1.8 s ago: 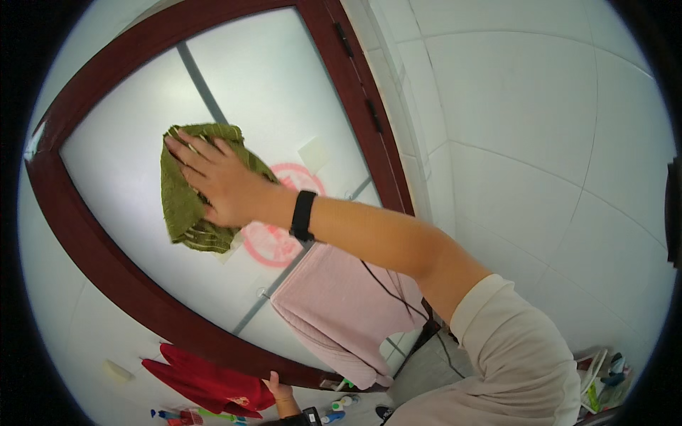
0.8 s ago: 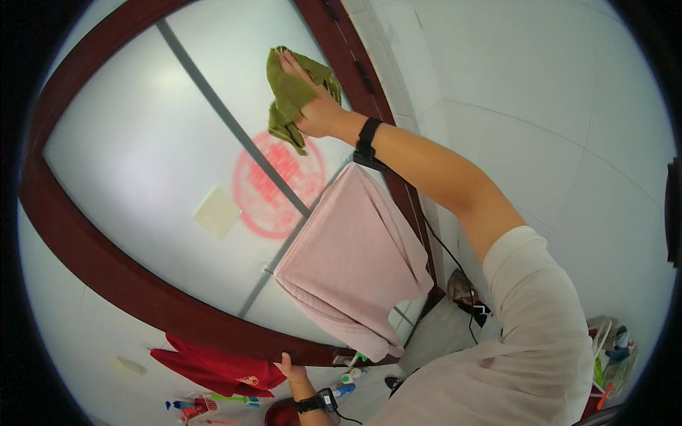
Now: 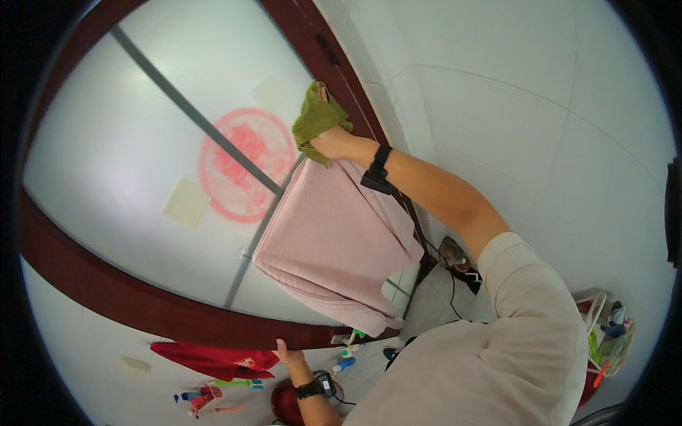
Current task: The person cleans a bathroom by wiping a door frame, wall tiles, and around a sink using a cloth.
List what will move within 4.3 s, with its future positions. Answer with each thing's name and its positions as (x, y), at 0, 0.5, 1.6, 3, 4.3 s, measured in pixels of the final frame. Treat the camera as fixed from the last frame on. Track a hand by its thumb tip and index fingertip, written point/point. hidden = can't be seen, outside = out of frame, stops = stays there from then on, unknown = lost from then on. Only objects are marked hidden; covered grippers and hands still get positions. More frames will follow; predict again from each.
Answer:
olive green cloth: (317, 120) (305, 107) (232, 222) (357, 157) (391, 175)
frosted glass door with dark red frame: (247, 166) (249, 167) (255, 149) (210, 189) (207, 205)
left hand: (280, 342)/(268, 328) (284, 343)/(269, 332) (283, 340)/(266, 328) (266, 356)/(263, 341) (273, 359)/(271, 345)
right hand: (304, 143)/(296, 133) (285, 123)/(284, 117) (210, 249)/(208, 200) (346, 173)/(344, 167) (379, 164)/(381, 166)

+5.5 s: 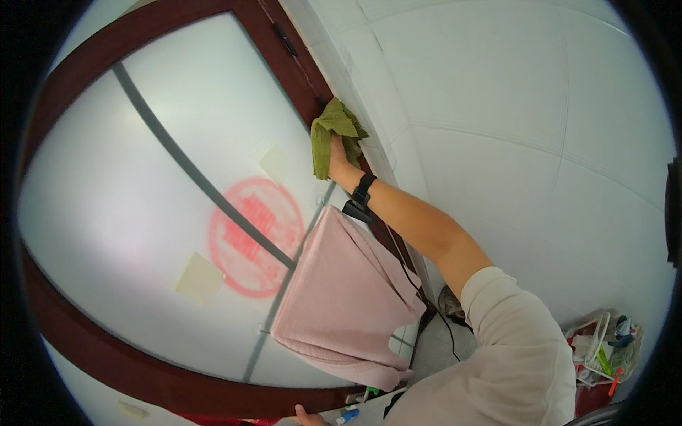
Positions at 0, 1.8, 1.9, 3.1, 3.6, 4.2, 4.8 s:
olive green cloth: (334, 128) (289, 41) (260, 57) (154, 217) (180, 263) (213, 308) (244, 268)
frosted glass door with dark red frame: (257, 237) (282, 241) (280, 242) (265, 241) stops
left hand: (296, 403)/(273, 395) (287, 335)/(272, 332) (288, 334)/(274, 330) (301, 340)/(285, 331) (303, 336)/(282, 327) (316, 356)/(317, 351) (311, 369)/(311, 363)
right hand: (314, 133)/(316, 122) (270, 42)/(273, 21) (237, 58)/(239, 40) (121, 203)/(101, 165) unknown

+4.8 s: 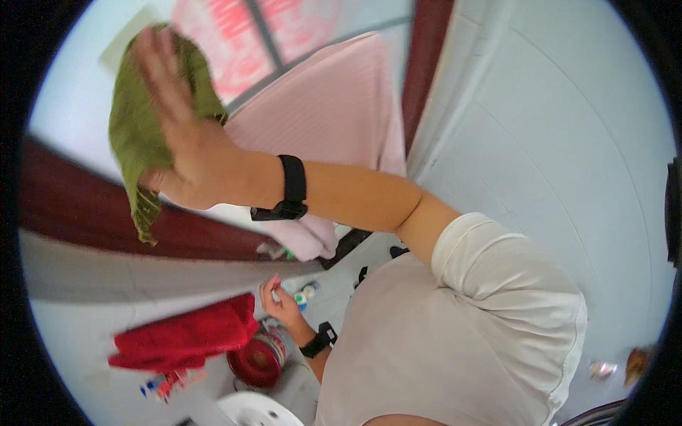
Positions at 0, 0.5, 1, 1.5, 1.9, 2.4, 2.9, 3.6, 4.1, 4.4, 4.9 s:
olive green cloth: (149, 117) (496, 58) (469, 81) (488, 57) (473, 64) (457, 109) (475, 70) (610, 110) (494, 118) (497, 144) (534, 91)
left hand: (276, 293)/(275, 284) (306, 250)/(312, 242) (336, 232)/(344, 225) (367, 208)/(379, 200) (372, 216)/(381, 210) (378, 233)/(386, 226) (380, 231)/(389, 226) (380, 224)/(387, 222) (393, 231)/(401, 228) (384, 228)/(392, 225) (393, 229)/(399, 227)
right hand: (147, 170)/(160, 62) (523, 50)/(506, 27) (461, 82)/(478, 70) (457, 38)/(485, 16) (450, 69)/(466, 40) (438, 106)/(454, 86) (477, 66)/(486, 48) (593, 91)/(600, 80) (479, 126)/(469, 105) (480, 154)/(476, 134) (495, 109)/(493, 81)

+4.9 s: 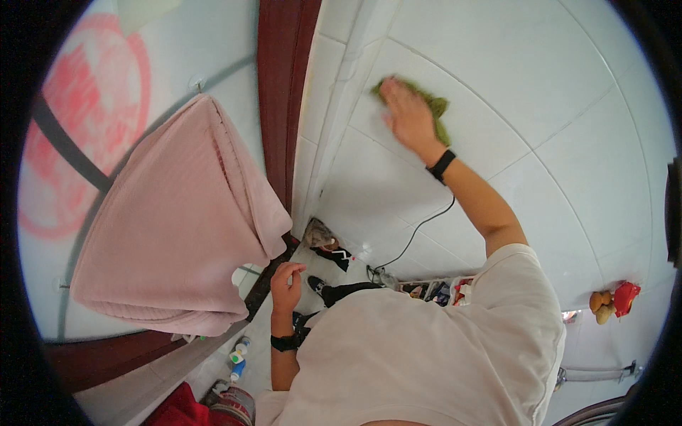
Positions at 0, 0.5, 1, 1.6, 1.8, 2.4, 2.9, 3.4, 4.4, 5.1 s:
olive green cloth: (421, 103) (414, 188) (380, 105) (406, 241) (410, 275) (249, 300) (271, 361) (280, 403) outside outside
left hand: (295, 270)/(301, 266) (276, 287)/(280, 281) (276, 289)/(280, 283) (271, 293)/(275, 288) (280, 284)/(284, 279) (261, 325)/(239, 310) (315, 401)/(309, 402) (328, 425)/(323, 425) outside outside
right hand: (380, 129)/(376, 101) (410, 199)/(395, 181) (373, 132)/(361, 108) (452, 277)/(453, 276) (415, 254)/(409, 250) (263, 286)/(239, 286) (270, 356)/(263, 359) (279, 402)/(273, 407) outside outside

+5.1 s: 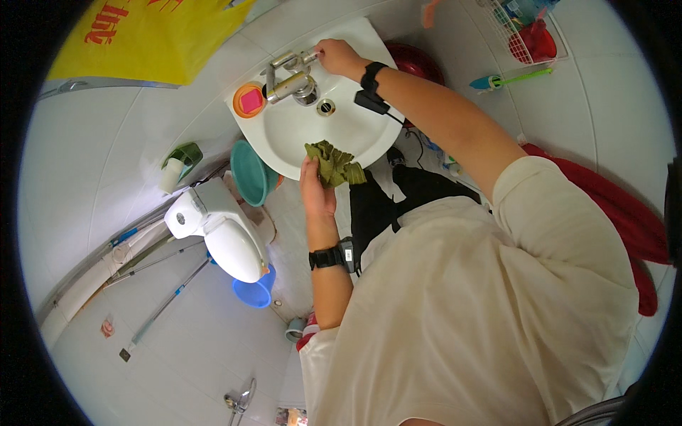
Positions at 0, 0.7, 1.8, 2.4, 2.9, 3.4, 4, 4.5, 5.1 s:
olive green cloth: (335, 165) (331, 127) (316, 122) (321, 132) (319, 138) (318, 132) (331, 123) (323, 128) (319, 127)
left hand: (316, 158)/(318, 146) (311, 123)/(312, 114) (300, 125)/(309, 120) (305, 131)/(316, 128) (307, 124)/(323, 121) (311, 109)/(316, 116) (306, 105)/(316, 105) (316, 113)/(319, 109) (312, 112)/(317, 114)
right hand: (321, 59)/(319, 52) (334, 110)/(323, 113) (311, 107)/(304, 109) (310, 113)/(309, 116) (312, 124)/(307, 121) (355, 114)/(352, 108) (353, 118)/(348, 119) (341, 121)/(340, 121) (333, 121)/(333, 118)

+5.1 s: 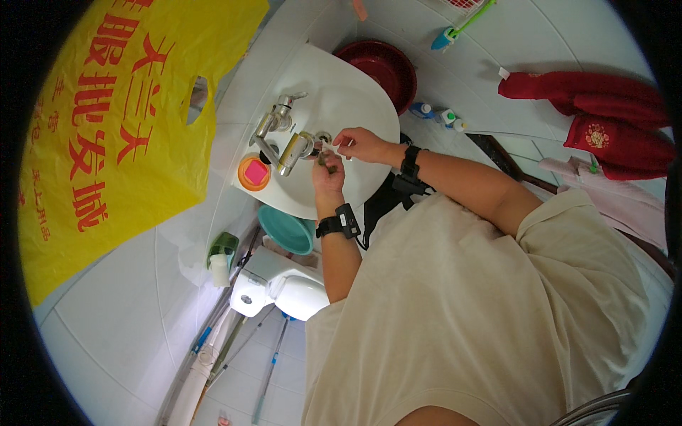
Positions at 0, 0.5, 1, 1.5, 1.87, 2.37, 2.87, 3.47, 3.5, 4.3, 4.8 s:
olive green cloth: (326, 162) (328, 160) (329, 161) (323, 160) (337, 152) (337, 158) (332, 158) (326, 162) (327, 160) (336, 165) (335, 160)
left hand: (312, 152)/(318, 151) (318, 145)/(321, 141) (313, 145)/(316, 144) (309, 153)/(312, 148) (332, 147)/(331, 141) (335, 163)/(331, 150) (324, 162)/(321, 160) (311, 172)/(310, 172) (310, 170)/(309, 170) (332, 191)/(331, 188) (330, 185)/(330, 182)
right hand: (337, 152)/(334, 149) (343, 150)/(341, 149) (346, 150)/(344, 150) (347, 153)/(346, 152) (342, 151)/(346, 151) (337, 157)/(341, 156) (336, 152)/(335, 143) (333, 144)/(333, 138) (335, 142)/(336, 135) (354, 169)/(344, 166) (348, 180)/(335, 173)

